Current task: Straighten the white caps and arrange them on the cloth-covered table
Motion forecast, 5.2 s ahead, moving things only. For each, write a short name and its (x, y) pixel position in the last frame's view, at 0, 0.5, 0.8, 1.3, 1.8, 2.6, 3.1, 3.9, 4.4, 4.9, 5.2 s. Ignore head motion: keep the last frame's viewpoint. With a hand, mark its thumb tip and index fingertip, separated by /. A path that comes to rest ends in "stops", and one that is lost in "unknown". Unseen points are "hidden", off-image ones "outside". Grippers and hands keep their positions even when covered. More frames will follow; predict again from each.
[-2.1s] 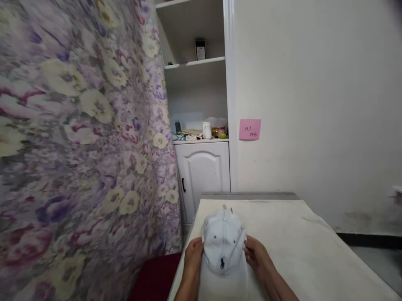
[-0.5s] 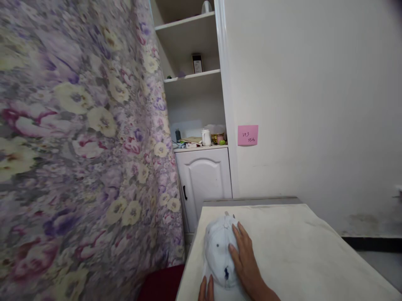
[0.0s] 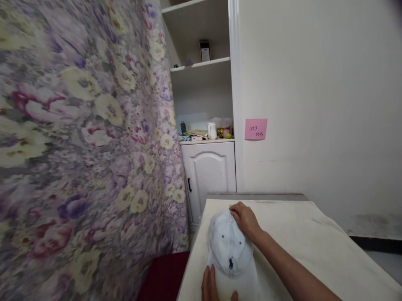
white baseball cap with navy polo logo: (229, 250) (232, 253) (232, 253) (233, 253) (233, 247) (235, 243) (233, 242) (233, 244) (232, 251) (234, 253) (235, 254)
right hand: (230, 210)/(230, 211) (262, 275)/(260, 283) (258, 281)/(259, 286) (261, 284)/(260, 288) (261, 283)/(259, 285) (260, 255)/(253, 257) (253, 246)/(259, 258) (252, 242)/(254, 248) (257, 242)/(258, 247) (262, 260)/(257, 259) (260, 264)/(253, 260)

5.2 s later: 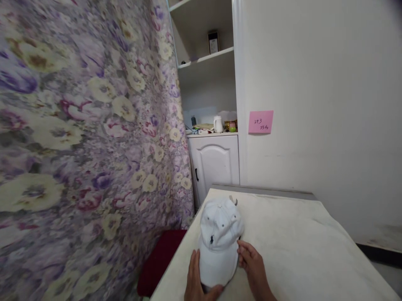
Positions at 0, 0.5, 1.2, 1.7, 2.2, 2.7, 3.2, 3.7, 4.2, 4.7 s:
left hand: (211, 284)/(197, 254) (212, 280)/(198, 255) (222, 246)/(223, 223) (213, 224)/(211, 208) (201, 217)/(200, 207) (203, 215)/(206, 216) (211, 235)/(213, 218) (211, 230)/(204, 216) (212, 230)/(203, 217) (211, 229)/(200, 219)
right hand: (239, 246)/(236, 243) (239, 250)/(236, 246) (237, 252)/(235, 253) (236, 251)/(235, 254) (236, 250)/(235, 253) (236, 251)/(235, 254) (236, 251)/(234, 252) (239, 249)/(233, 257) (234, 242)/(232, 254) (235, 250)/(238, 259)

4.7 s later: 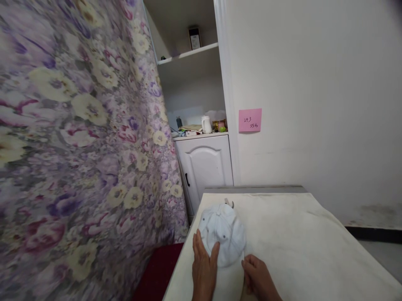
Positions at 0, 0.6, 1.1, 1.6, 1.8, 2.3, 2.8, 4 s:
white baseball cap with navy polo logo: (224, 243) (222, 252) stops
left hand: (212, 242)/(197, 232) (210, 298)/(195, 279) outside/(195, 293) outside/(196, 292) outside/(196, 292) outside/(197, 294) outside/(196, 291) (211, 300)/outside
right hand: (241, 261)/(245, 270) (242, 270)/(245, 274) (249, 295)/outside (250, 295)/outside (250, 296)/outside (251, 295)/outside (251, 295)/(253, 300) (251, 292)/(253, 298)

